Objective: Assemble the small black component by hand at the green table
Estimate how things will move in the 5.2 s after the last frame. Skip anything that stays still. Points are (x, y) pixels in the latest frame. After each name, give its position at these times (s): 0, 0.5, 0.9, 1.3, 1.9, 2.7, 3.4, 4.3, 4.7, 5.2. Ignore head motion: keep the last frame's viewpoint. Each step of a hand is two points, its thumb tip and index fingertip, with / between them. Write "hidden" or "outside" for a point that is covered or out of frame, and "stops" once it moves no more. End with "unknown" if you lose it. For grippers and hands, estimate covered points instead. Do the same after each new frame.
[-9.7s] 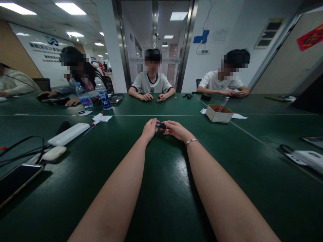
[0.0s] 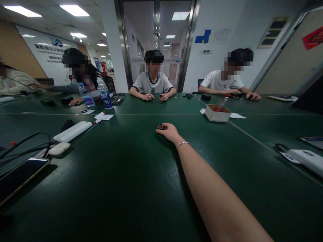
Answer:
right hand: (156, 131)/(159, 130) (156, 131)/(159, 130) (157, 133)/(159, 128) (158, 131)/(160, 128) (159, 129)/(159, 126) (164, 126)/(162, 122) stops

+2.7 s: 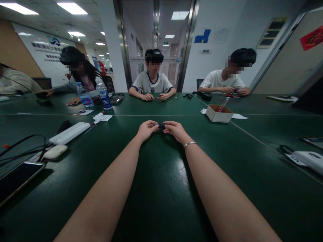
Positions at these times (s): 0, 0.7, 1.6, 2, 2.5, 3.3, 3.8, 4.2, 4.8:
left hand: (160, 127)/(158, 124) (159, 125)/(157, 126) (159, 123)/(157, 128) (159, 122)/(156, 129) (158, 122)/(156, 130) (162, 126)/(157, 126) (160, 123)/(158, 126) (157, 120)/(156, 129) (160, 123)/(156, 126)

